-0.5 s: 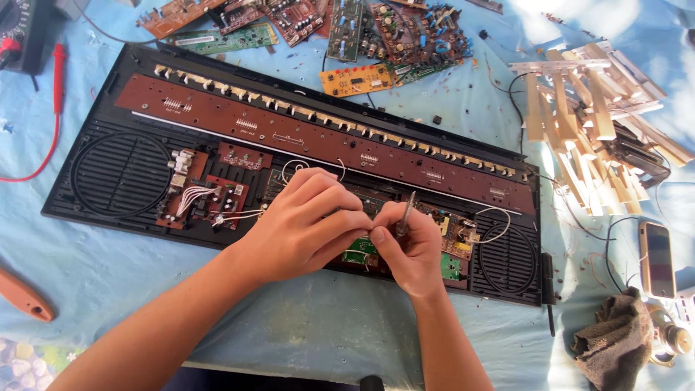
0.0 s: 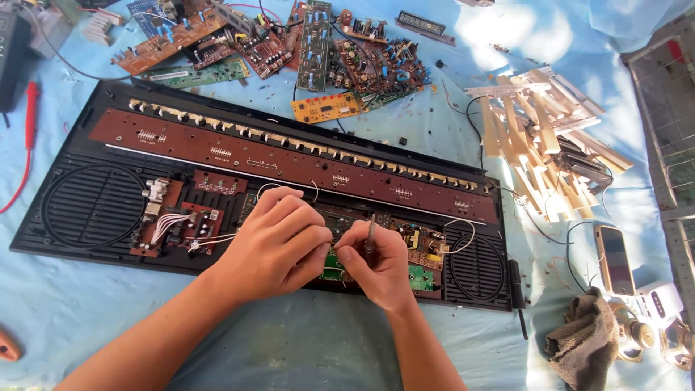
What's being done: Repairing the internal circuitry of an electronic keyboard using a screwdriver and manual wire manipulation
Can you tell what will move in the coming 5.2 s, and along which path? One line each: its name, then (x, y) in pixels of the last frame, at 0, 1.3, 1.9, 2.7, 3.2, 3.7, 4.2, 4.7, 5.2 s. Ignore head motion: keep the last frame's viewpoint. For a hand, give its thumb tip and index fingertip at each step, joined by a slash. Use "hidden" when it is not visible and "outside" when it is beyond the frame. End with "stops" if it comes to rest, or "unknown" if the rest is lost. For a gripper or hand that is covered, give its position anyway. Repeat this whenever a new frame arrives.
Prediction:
small metal screwdriver: (370, 239) (391, 228) (389, 229) (376, 236) (376, 235) (378, 235) (376, 234) (374, 236) (350, 247)
left hand: (327, 239)/(320, 246) (320, 231)/(320, 235) (324, 230)/(325, 233) stops
right hand: (340, 248)/(339, 250) (361, 228)/(355, 231) (363, 230)/(354, 233) (353, 236)/(339, 239) (353, 235)/(340, 238) (354, 235)/(342, 238) (353, 235)/(342, 239) (351, 236)/(340, 240) (339, 238)/(327, 236)

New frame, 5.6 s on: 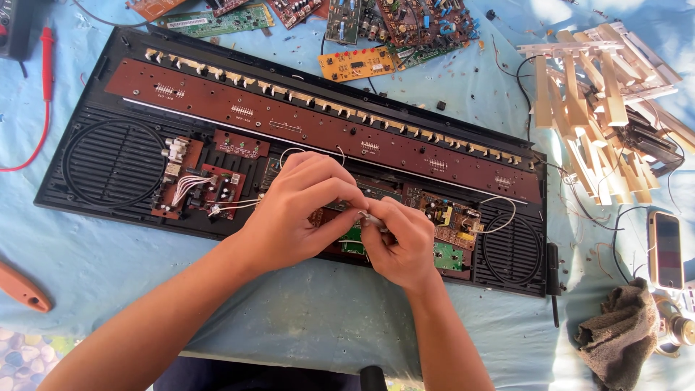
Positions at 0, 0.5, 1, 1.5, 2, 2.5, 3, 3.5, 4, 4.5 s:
small metal screwdriver: (377, 223) (375, 225) (373, 225) (369, 226) (367, 225) (367, 225) (370, 228) (399, 220) (417, 211) (418, 206)
left hand: (360, 203)/(360, 207) (365, 206)/(367, 207) (367, 207)/(367, 209) (370, 206)/(369, 207) (365, 204)/(364, 207) (364, 204)/(363, 206) (362, 204)/(361, 203) (357, 198)/(357, 197) (353, 230)/(333, 236) (336, 320)/(299, 308)
right hand: (368, 212)/(353, 206) (367, 214)/(356, 213) (369, 213)/(357, 210) (372, 212)/(362, 213) (372, 212)/(362, 208) (372, 211)/(361, 207) (372, 212)/(358, 197) (389, 204)/(392, 199) (405, 195)/(410, 191) (404, 198)/(414, 189)

